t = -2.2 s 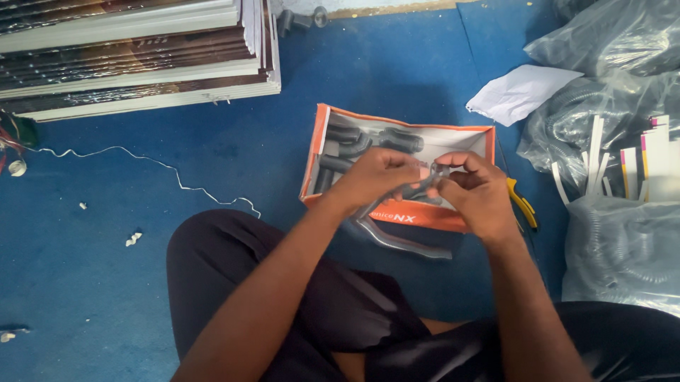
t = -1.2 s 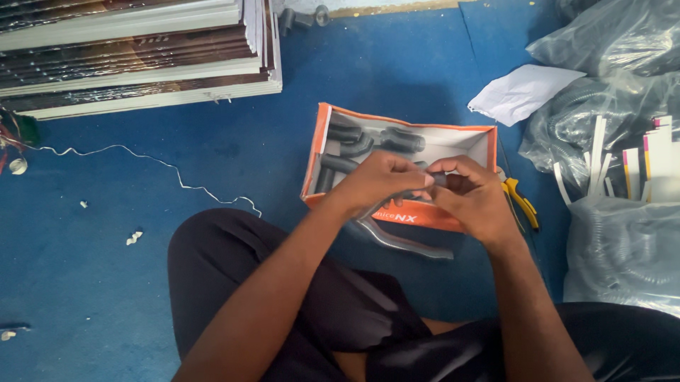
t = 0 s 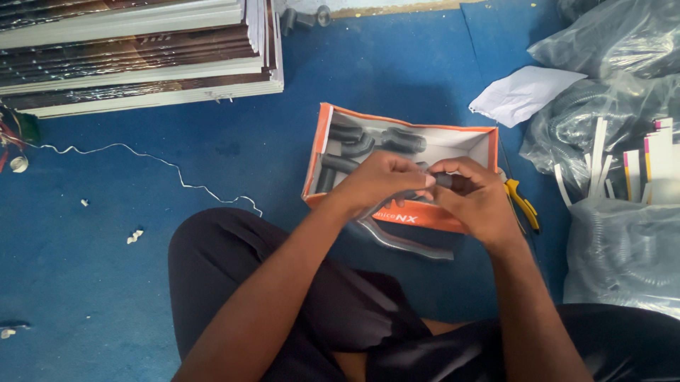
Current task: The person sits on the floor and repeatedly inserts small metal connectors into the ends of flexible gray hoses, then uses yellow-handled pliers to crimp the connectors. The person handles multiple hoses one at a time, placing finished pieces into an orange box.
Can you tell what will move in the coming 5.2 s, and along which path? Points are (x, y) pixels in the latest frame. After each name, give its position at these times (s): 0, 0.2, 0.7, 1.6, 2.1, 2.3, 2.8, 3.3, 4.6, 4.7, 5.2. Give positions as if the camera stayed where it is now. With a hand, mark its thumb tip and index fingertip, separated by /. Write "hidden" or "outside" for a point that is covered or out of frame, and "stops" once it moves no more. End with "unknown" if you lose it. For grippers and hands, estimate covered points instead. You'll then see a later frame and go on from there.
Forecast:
short curved gray hose piece: (442, 180) (446, 176) (437, 179) (448, 177) (435, 183) (435, 186) (452, 177) (436, 185) (441, 184) (443, 184) (460, 184)
left hand: (429, 181)/(428, 187) (426, 175)/(426, 180) (421, 175)/(420, 183) (421, 178)/(426, 175) (419, 179)/(424, 179) (419, 182)/(423, 183) (424, 178)/(428, 172) (421, 181)/(427, 171) (422, 177)/(428, 166) (425, 177)/(431, 166) (433, 188)/(438, 174)

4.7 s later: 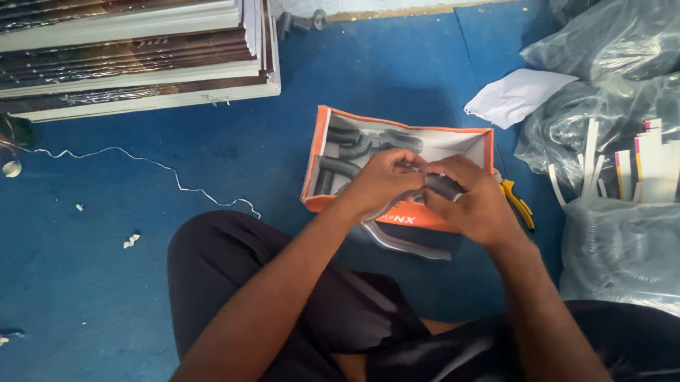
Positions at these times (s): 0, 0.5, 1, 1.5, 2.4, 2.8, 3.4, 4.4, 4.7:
short curved gray hose piece: (441, 186) (458, 185) (440, 182) (443, 184) (448, 185) (444, 185) (457, 181) (448, 190) (449, 186)
left hand: (424, 178)/(429, 168) (431, 190)/(436, 176) (412, 181)/(411, 179) (424, 180)/(414, 191) (421, 178)/(422, 186) (426, 180)/(429, 176) (426, 183)/(433, 175) (433, 188)/(434, 177) (426, 190)/(429, 174)
right hand: (425, 195)/(425, 169) (442, 196)/(439, 177) (433, 195)/(429, 174) (427, 196)/(426, 171) (436, 196)/(436, 173) (427, 200)/(425, 166) (444, 190)/(443, 169) (431, 200)/(430, 175) (435, 198)/(435, 175)

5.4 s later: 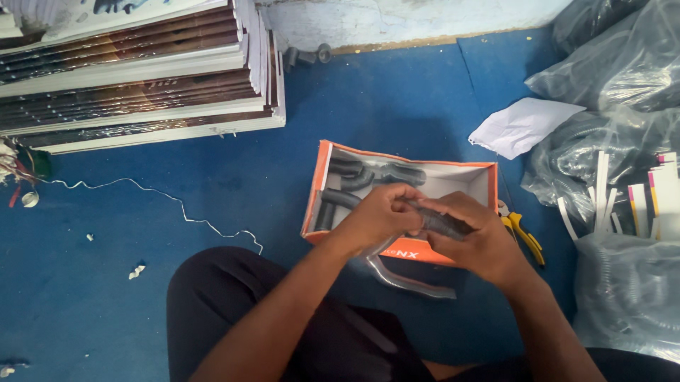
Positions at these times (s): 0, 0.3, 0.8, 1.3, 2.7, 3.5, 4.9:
left hand: (422, 222)/(430, 204) (424, 225)/(430, 208) (420, 228)/(430, 200) (420, 222)/(426, 194) (421, 225)/(429, 203) (428, 226)/(431, 208) (421, 218)/(433, 218)
right hand: (428, 241)/(420, 204) (427, 239)/(423, 212) (436, 233)/(435, 211) (427, 236)/(424, 201) (426, 239)/(420, 204) (428, 237)/(425, 213) (434, 225)/(430, 205)

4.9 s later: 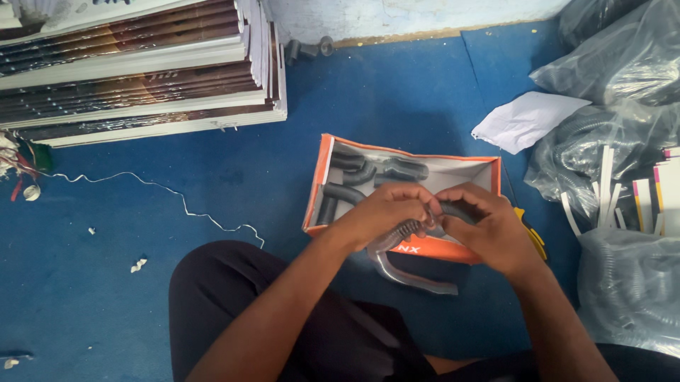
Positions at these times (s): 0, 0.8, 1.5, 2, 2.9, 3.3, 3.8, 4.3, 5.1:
short curved gray hose piece: (457, 212) (434, 180) (424, 171) (420, 168) (432, 176) (429, 173) (428, 171) (412, 170) (412, 170)
yellow-handled pliers: (526, 228) (526, 228) (517, 224) (525, 205) (436, 241) (433, 240) (431, 237) (428, 238) (536, 196)
left hand: (426, 214)/(438, 214) (403, 186)/(412, 185) (391, 180)/(402, 178) (387, 178)/(397, 175) (399, 186)/(405, 185) (406, 180)/(403, 183) (410, 181)/(405, 183) (399, 177)/(395, 185) (389, 170)/(392, 173)
right hand: (438, 222)/(434, 201) (516, 225)/(529, 225) (508, 228)/(532, 229) (536, 198)/(517, 213) (448, 221)/(427, 248) (444, 219)/(421, 237) (431, 218)/(438, 238) (428, 229)/(412, 238) (534, 193)/(524, 203)

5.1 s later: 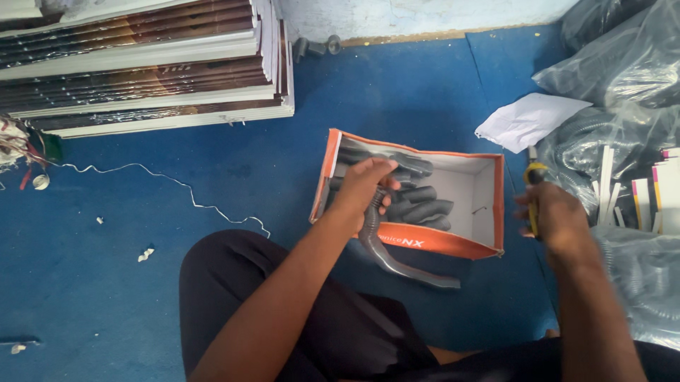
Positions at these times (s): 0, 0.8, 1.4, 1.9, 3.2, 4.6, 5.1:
translucent gray ribbed hose: (375, 247) (381, 246) (387, 252) (397, 237) (368, 222) (367, 227) (368, 228)
yellow-handled pliers: (534, 189) (513, 219) (526, 206) stops
left hand: (392, 164)/(395, 168) (386, 140)/(424, 170) (402, 148)/(434, 173) (444, 230)/(441, 196) (441, 201)/(438, 197) (433, 203)/(435, 201) (442, 205)/(442, 204)
right hand: (533, 188)/(522, 198) (509, 215)/(520, 212) (414, 239)/(407, 219) (488, 179)/(484, 187) (456, 206)/(449, 199) (447, 212)/(441, 207) (449, 214)/(448, 208)

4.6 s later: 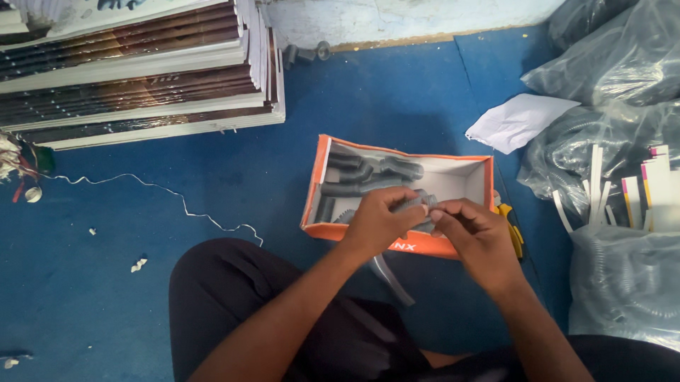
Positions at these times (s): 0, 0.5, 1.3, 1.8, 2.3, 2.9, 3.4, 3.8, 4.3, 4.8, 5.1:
translucent gray ribbed hose: (359, 233) (359, 234) (359, 232) (360, 232) (372, 245) (363, 237) (374, 246) (365, 240) (372, 247) (367, 243) (364, 239)
right hand: (438, 217)/(432, 212) (440, 219)/(440, 213) (433, 224)/(438, 210) (431, 227)/(434, 201) (443, 229)/(448, 202) (433, 230)/(431, 204) (447, 226)/(446, 200) (429, 233)/(427, 201) (442, 226)/(444, 201) (438, 231)/(436, 203) (429, 237)/(427, 202)

